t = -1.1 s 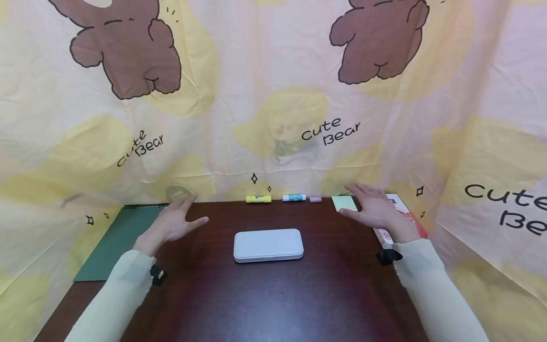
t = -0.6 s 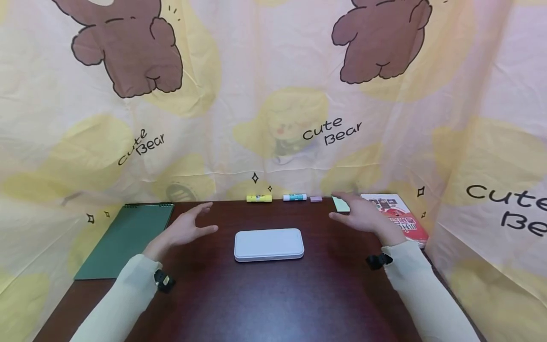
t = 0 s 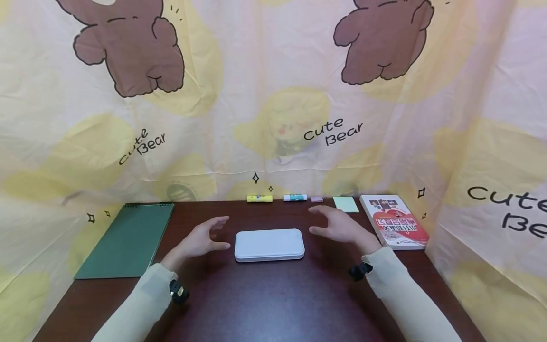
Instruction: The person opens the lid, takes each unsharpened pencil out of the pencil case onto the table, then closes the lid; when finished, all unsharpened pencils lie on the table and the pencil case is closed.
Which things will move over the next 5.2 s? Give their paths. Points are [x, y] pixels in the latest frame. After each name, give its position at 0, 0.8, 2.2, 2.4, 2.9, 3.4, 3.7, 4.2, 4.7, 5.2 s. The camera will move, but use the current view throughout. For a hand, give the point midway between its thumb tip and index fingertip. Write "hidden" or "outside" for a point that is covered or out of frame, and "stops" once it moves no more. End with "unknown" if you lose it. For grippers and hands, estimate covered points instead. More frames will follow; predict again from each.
left hand: [234, 231] [248, 244] [251, 241] stops
right hand: [314, 220] [298, 243] [295, 242] [295, 241] [294, 243] [294, 243] [295, 242] [288, 241] stops

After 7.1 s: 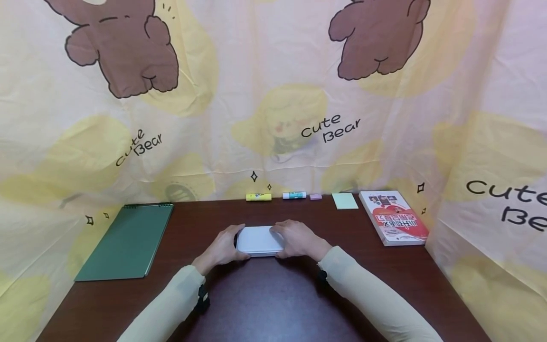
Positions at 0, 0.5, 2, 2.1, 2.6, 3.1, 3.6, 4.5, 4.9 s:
right hand: [277, 243] [277, 243] [299, 221] [300, 218] [301, 209] [305, 205] [303, 214] [295, 234] [295, 235]

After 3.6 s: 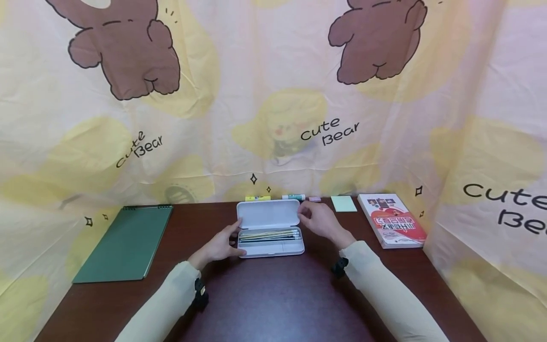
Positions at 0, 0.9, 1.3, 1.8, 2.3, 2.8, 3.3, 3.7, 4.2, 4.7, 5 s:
yellow unsharpened pencil: hidden hidden [267, 233] [271, 233] [293, 225] [320, 224] [326, 226] [327, 229] stops
right hand: [302, 216] [294, 236] [295, 237] [296, 234] [317, 224] [344, 223] [352, 225] [356, 228] [355, 231] [351, 227] [341, 224]

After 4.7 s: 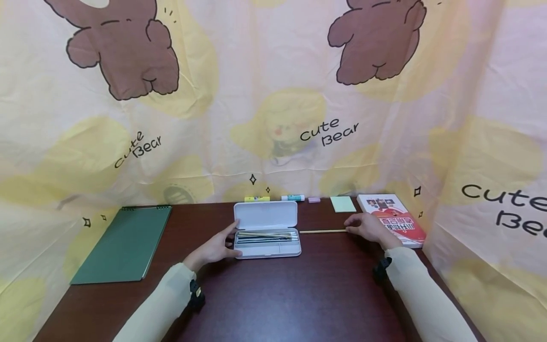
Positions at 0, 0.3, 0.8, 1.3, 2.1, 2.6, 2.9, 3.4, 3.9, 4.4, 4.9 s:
yellow unsharpened pencil: hidden hidden hidden hidden hidden [265, 236] [265, 235] [272, 234] [291, 233] [318, 232] [328, 235]
right hand: [350, 228] [341, 224] [317, 227] [296, 234] [291, 240] [291, 240] [292, 241] [297, 236] [317, 233] [343, 232] [353, 234]

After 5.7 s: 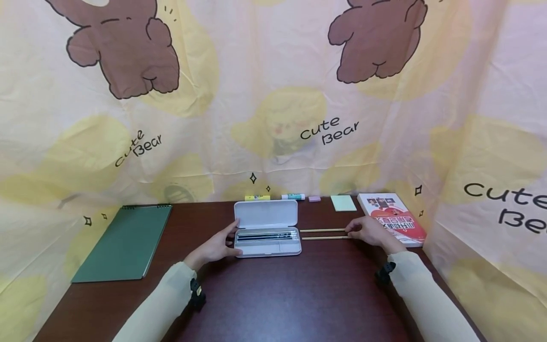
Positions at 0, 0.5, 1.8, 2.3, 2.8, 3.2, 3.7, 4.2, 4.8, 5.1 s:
dark green unsharpened pencil: hidden hidden hidden hidden [266, 236] [266, 234] [284, 232] [310, 232] [327, 240] [330, 240]
right hand: [352, 234] [339, 229] [294, 240] [294, 242] [294, 242] [294, 239] [310, 233] [337, 234] [354, 241] [355, 240]

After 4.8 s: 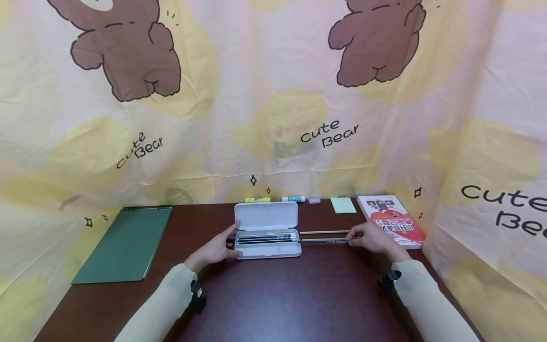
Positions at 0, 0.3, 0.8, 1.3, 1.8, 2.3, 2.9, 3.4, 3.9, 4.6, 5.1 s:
dark blue unsharpened pencil: hidden hidden hidden hidden hidden hidden hidden [266, 237] [266, 237] [289, 234] [317, 232]
right hand: [353, 242] [355, 242] [354, 240] [342, 233] [317, 230] [297, 237] [294, 241] [294, 242] [294, 242] [315, 235] [344, 235]

